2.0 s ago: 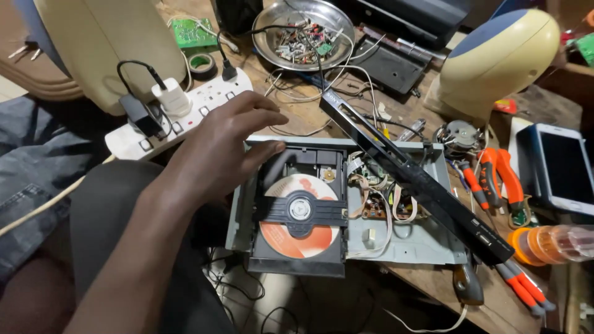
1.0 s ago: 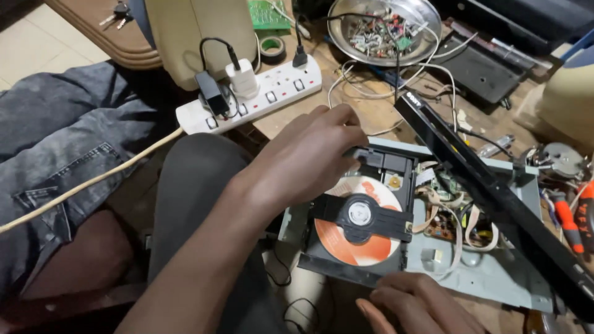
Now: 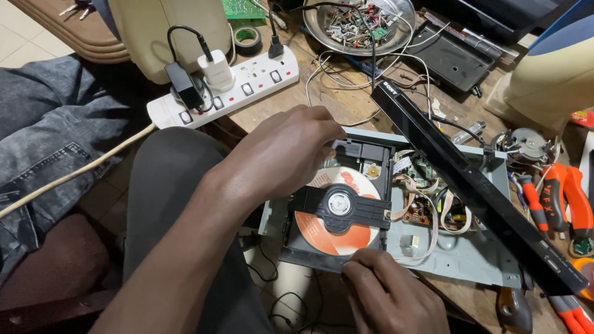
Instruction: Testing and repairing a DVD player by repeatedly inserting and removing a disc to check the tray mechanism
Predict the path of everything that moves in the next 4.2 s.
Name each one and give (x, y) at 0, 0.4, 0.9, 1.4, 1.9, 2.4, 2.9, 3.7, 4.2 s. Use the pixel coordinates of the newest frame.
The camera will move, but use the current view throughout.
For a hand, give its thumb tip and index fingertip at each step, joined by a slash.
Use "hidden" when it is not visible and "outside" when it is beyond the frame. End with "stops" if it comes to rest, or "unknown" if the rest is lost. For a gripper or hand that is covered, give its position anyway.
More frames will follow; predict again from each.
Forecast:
left hand: (332, 149)/(338, 142) (328, 146)/(328, 149) (325, 143)/(317, 154) (312, 149)/(309, 159) (329, 148)/(328, 138) (329, 135)/(325, 138) (325, 133)/(321, 140) (317, 135)/(318, 141) (328, 135)/(328, 139)
right hand: (350, 272)/(344, 265) (359, 287)/(341, 270) (344, 276)/(347, 285) (350, 278)/(344, 277) (350, 277)/(346, 278) (350, 270)/(350, 288) (348, 271)/(350, 289) (349, 274)/(353, 291) (349, 273)/(346, 278)

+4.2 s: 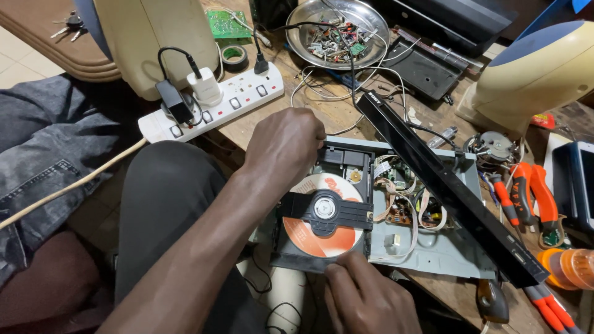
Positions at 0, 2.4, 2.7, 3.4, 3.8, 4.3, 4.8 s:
black plastic disc tray: (323, 219) (327, 230) (327, 230) (325, 221) (325, 226) (320, 261) (316, 294)
left hand: (312, 144)/(312, 147) (299, 134)/(301, 131) (285, 169)/(286, 169) (272, 265)/(266, 266) (273, 268)/(273, 252) (271, 268)/(269, 251) (266, 266)/(267, 254)
right hand: (334, 271)/(331, 276) outside (387, 282)/(388, 296) (366, 278)/(371, 277) (365, 282)/(374, 265) (373, 281)/(376, 268) (375, 281)/(378, 270)

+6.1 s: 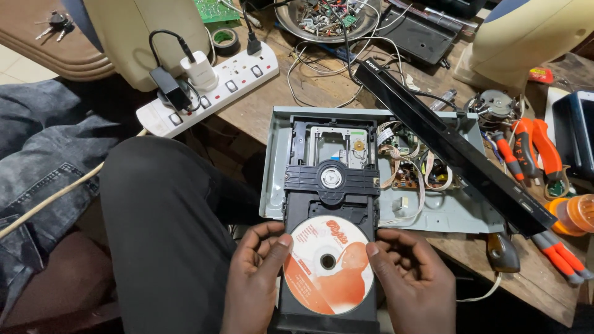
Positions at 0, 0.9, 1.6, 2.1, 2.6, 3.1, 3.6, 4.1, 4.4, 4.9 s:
orange and white disc: (329, 264) (325, 262) (402, 258) (395, 274) (396, 273) (399, 241) (392, 256) (417, 250) (417, 246) (416, 244)
black plastic disc tray: (329, 264) (329, 264) (324, 231) (329, 188) stops
left hand: (285, 238)/(285, 229) (287, 234)/(291, 232) (257, 222)/(283, 229) (289, 231)/(297, 237) (303, 230)/(313, 237) (307, 241)/(314, 242) (306, 231)/(289, 258) (307, 230)/(327, 252) (316, 235)/(329, 248) (316, 236)/(327, 249)
right hand: (372, 248)/(379, 233) (304, 306)/(324, 226) (415, 276)/(414, 214) (400, 309)/(407, 237) (406, 294)/(409, 231) (399, 233)/(398, 188) (407, 279)/(375, 234) (446, 295)/(397, 215) (447, 296)/(396, 209) (451, 301)/(395, 206)

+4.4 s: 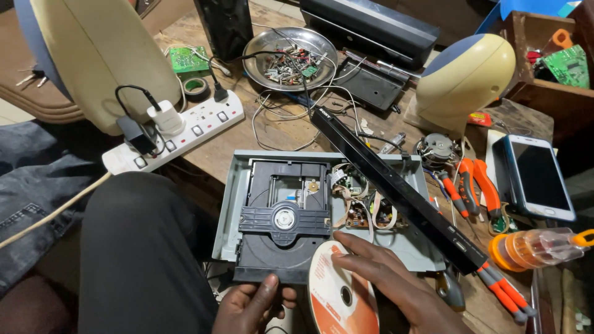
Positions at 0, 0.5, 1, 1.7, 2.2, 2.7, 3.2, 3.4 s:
orange and white disc: (344, 294) (343, 292) (403, 279) (591, 281) outside (592, 286) stops
right hand: outside/(329, 256) outside/(329, 252) (406, 238)/(369, 220) outside/(577, 208) outside/(582, 211) outside/(587, 219) outside/(566, 218) outside/(554, 214)

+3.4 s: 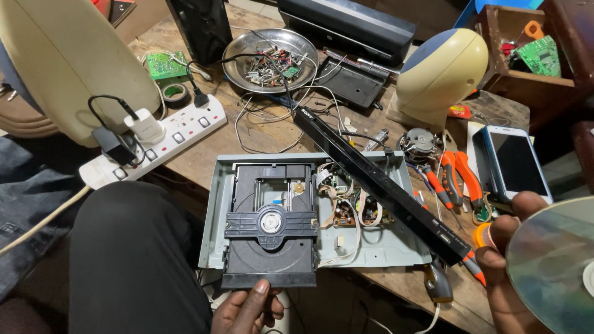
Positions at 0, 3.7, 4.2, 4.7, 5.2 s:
orange and white disc: (568, 273) (299, 306) (295, 305) (312, 301) (281, 309)
right hand: (578, 236)/(530, 201) outside/(287, 262) outside/(284, 263) outside/(293, 263) outside/(264, 278)

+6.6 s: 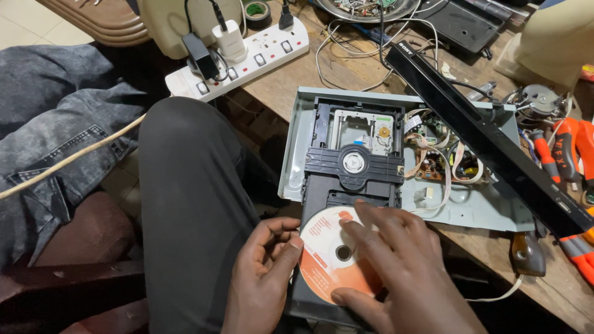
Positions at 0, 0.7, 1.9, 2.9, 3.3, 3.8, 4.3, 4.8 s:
orange and white disc: (343, 254) (353, 167) stops
black plastic disc tray: (343, 254) (343, 254) (343, 254) (343, 254) (350, 216) (357, 173) (353, 169) (353, 169)
left hand: (298, 240)/(301, 226) (299, 98)/(300, 91) (312, 161)/(327, 146) (317, 173)/(328, 147) (321, 163)/(328, 140) (324, 170)/(326, 142) (318, 227)/(331, 136) (312, 221)/(331, 123)
right hand: (338, 295)/(346, 223) (424, 266)/(436, 201) (352, 266)/(346, 218) (353, 264)/(355, 213) (364, 262)/(376, 194) (365, 227)/(407, 171) (368, 231)/(394, 162) (369, 231)/(399, 155)

